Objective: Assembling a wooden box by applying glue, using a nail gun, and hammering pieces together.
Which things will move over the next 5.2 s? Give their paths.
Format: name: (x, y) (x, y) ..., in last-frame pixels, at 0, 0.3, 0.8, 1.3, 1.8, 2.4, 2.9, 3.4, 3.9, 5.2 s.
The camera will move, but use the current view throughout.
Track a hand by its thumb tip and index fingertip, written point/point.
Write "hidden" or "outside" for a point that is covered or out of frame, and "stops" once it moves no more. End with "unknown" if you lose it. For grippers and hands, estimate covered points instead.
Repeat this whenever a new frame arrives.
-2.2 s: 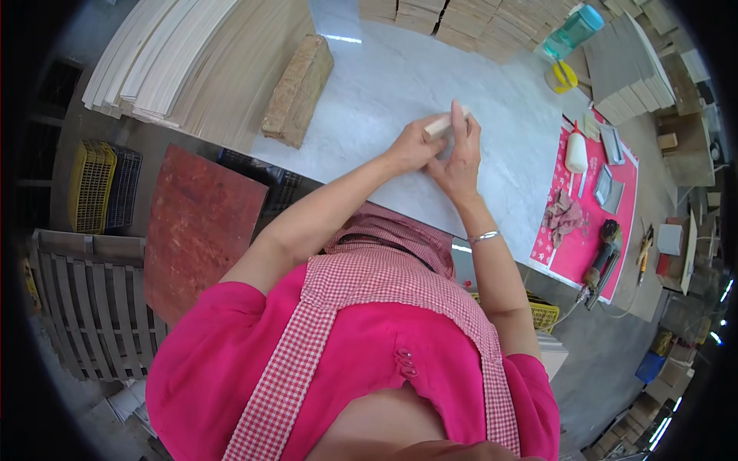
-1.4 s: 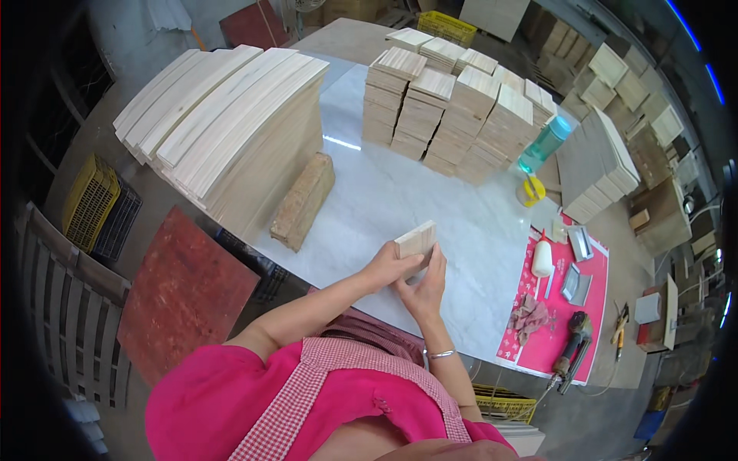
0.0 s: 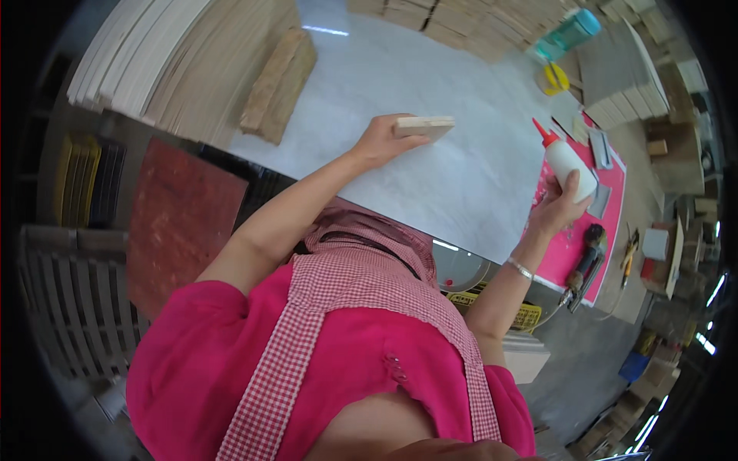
small square wooden end piece: (424, 130) (426, 127) (421, 129) (429, 129) (427, 127) (434, 129) (420, 137) (476, 102) (501, 71) (505, 180)
small square wooden end piece: (424, 120) (423, 117) (414, 119) (420, 118) (423, 118) (428, 116) (426, 122) (490, 81) (502, 55) (499, 70)
white glue bottle with red nozzle: (567, 166) (488, 150) (470, 145) (510, 149) (466, 151) (524, 159) (568, 159) stops
left hand: (423, 139)/(421, 127) (427, 140)/(424, 128) (428, 142)/(428, 129) (426, 142)/(424, 129) (426, 143)/(425, 130) (427, 142)/(426, 127) (417, 146)/(416, 131) (473, 115)/(473, 106) (410, 113)/(408, 74) (383, 44)/(329, 39)
right hand: (576, 173)/(576, 172) (504, 155)/(521, 145) (472, 151)/(506, 132) (510, 153)/(542, 145) (467, 157)/(502, 141) (526, 159)/(551, 159) (559, 163)/(570, 174) (443, 117)/(492, 100) (479, 73)/(516, 72) (472, 183)/(521, 171)

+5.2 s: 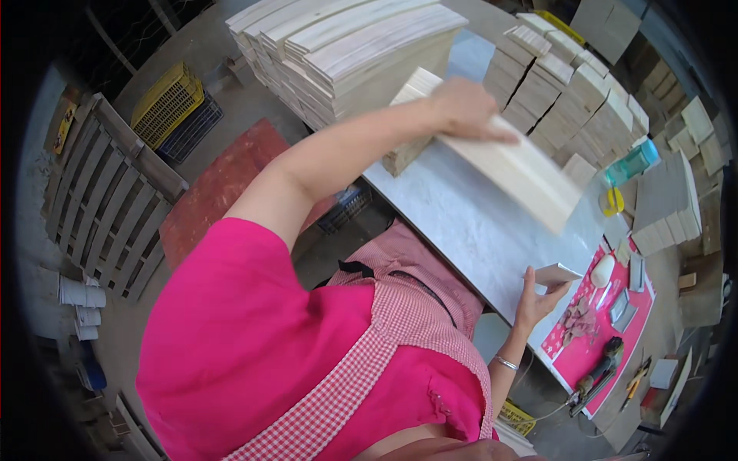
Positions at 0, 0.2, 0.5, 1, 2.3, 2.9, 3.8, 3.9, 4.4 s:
small square wooden end piece: (556, 275) (539, 275) (526, 262) (533, 270) (493, 234) (499, 234) stops
long pale wooden plank: (490, 152) (448, 175) (438, 167) (459, 173) (463, 183) stops
left hand: (510, 135)/(471, 116) (467, 176)/(444, 151) (468, 229)/(494, 196) (491, 239)/(527, 207) (486, 244)/(522, 211) stops
right hand: (530, 271)/(570, 272) (512, 275)/(553, 266) (499, 270)/(538, 244) (513, 278)/(542, 246) (477, 240)/(514, 222) (477, 242)/(513, 223) (471, 262)/(504, 245) (470, 263)/(503, 245) (491, 248)/(528, 231)

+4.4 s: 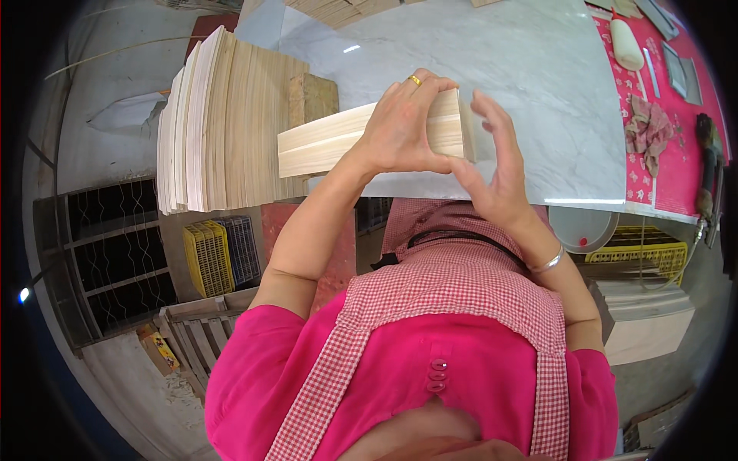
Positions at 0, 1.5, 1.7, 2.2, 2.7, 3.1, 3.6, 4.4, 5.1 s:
long pale wooden plank: (368, 135) (370, 131) (369, 131) (371, 125) (374, 122) (367, 134) (372, 126) (378, 111) (377, 114)
pneumatic nail gun: (710, 165) (710, 165) (710, 165) (710, 165) (711, 166) (709, 158) (715, 157) (492, 141) (489, 133)
left hand: (453, 156)/(451, 88) (468, 154)/(461, 86) (467, 154)/(461, 85) (472, 149)/(464, 82) (472, 146)/(465, 82) (459, 150)/(454, 84) (472, 146)/(462, 79) (477, 144)/(469, 79) (479, 141)/(463, 85)
right hand: (457, 163)/(479, 104) (492, 185)/(481, 145) (492, 185)/(486, 157) (653, 150)/(675, 131) (692, 163)/(708, 154) (700, 167)/(712, 164) (707, 155)/(712, 151) (565, 156)/(552, 108) (555, 154)/(553, 104)

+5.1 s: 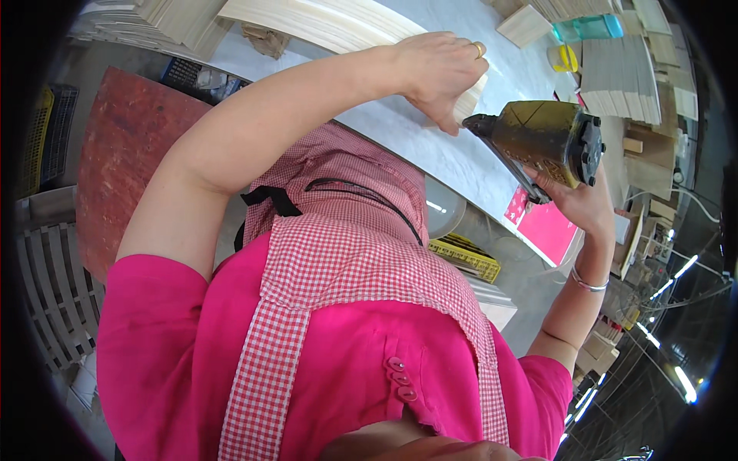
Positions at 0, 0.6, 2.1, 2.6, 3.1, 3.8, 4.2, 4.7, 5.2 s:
small square wooden end piece: (524, 27) (524, 27) (524, 27) (524, 27) (524, 27) (544, 73) (521, 149) (487, 151) (498, 144)
long pale wooden plank: (360, 28) (357, 32) (354, 37) (361, 46) (466, 45) (395, 82) (393, 76) (421, 75) (431, 78)
pneumatic nail gun: (540, 144) (552, 121) (552, 100) (578, 197) (560, 203) (553, 217) stops
left hand: (447, 119)/(469, 74) (449, 123)/(462, 74) (446, 130)/(460, 73) (412, 52)/(405, 27) (437, 9)/(434, 10) (373, 131)/(370, 128) (443, 165)/(477, 133) (470, 157)/(514, 115) (464, 159)/(506, 117)
right hand: (528, 172)/(542, 146) (541, 151)/(553, 129) (543, 128)/(551, 102) (560, 207)/(573, 195) (552, 180)/(571, 178) (509, 67)/(521, 66) (497, 158)/(492, 149) (446, 151)/(466, 139) (435, 132)/(485, 120)

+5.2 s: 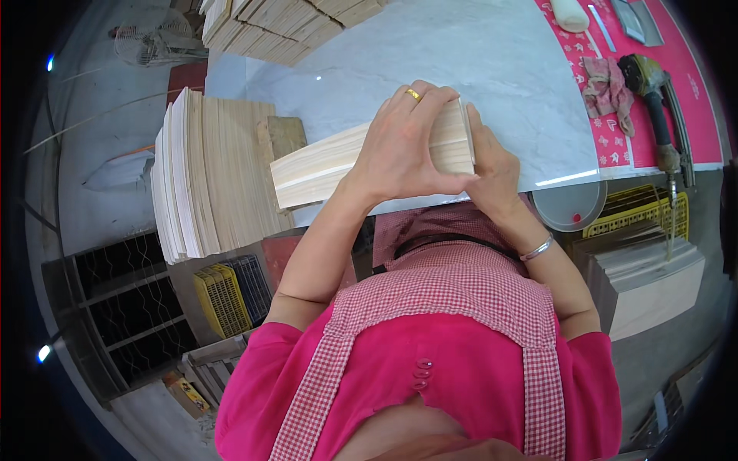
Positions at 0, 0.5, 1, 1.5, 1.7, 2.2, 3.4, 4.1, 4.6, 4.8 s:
small square wooden end piece: (468, 134) (477, 130) (477, 130) (479, 129) (483, 129) (484, 130) (484, 130) (478, 134) (478, 133) hidden
long pale wooden plank: (364, 156) (369, 152) (373, 148) (374, 146) (376, 146) (373, 146) (371, 147) (367, 150) (371, 143) (384, 137)
pneumatic nail gun: (657, 112) (657, 112) (657, 112) (657, 112) (657, 112) (657, 112) (657, 112) (662, 110) (656, 95) (659, 100)
right hand: (457, 154)/(475, 103) (471, 156)/(483, 102) (471, 156)/(481, 103) (471, 157)/(482, 102) (470, 157)/(477, 93) (478, 180)/(485, 150) (477, 195)/(490, 148) (626, 107)/(643, 101) (642, 103)/(653, 96) (647, 110)/(655, 106)

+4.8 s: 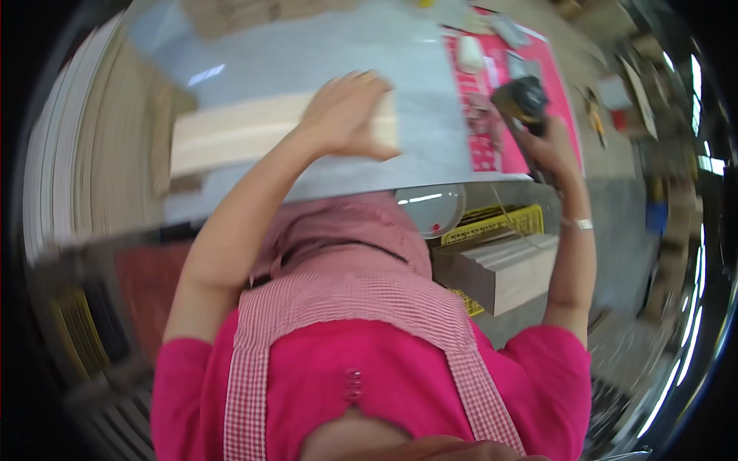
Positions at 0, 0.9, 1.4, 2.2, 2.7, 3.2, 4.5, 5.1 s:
small square wooden end piece: hidden (193, 176) (195, 177) (195, 177) (202, 146) (212, 115) (241, 124) (246, 122)
small square wooden end piece: hidden hidden hidden hidden hidden (416, 135) (425, 121) (430, 119)
long pale wooden plank: (283, 129) (282, 125) (281, 124) (280, 125) (286, 138) (313, 139) (320, 148) (325, 147)
white glue bottle with red nozzle: (469, 53) (469, 53) (469, 53) (469, 53) (469, 53) (469, 53) (288, 138) (285, 131)
pneumatic nail gun: (530, 121) (463, 129) (457, 93) (454, 76) (531, 121) (520, 105) (465, 161) (465, 161)
left hand: (386, 144)/(387, 88) (389, 151)/(387, 94) (392, 147)/(375, 99) (395, 151)/(376, 98) (309, 123)/(296, 97) (340, 161)/(339, 131) (340, 152)/(331, 129) (355, 157)/(335, 125)
right hand: (519, 129)/(524, 128) (479, 163)/(480, 120) (474, 123)/(473, 90) (467, 101)/(470, 74) (533, 139)/(540, 116) (502, 90)/(517, 80) (277, 160)/(289, 106) (274, 154)/(278, 99)

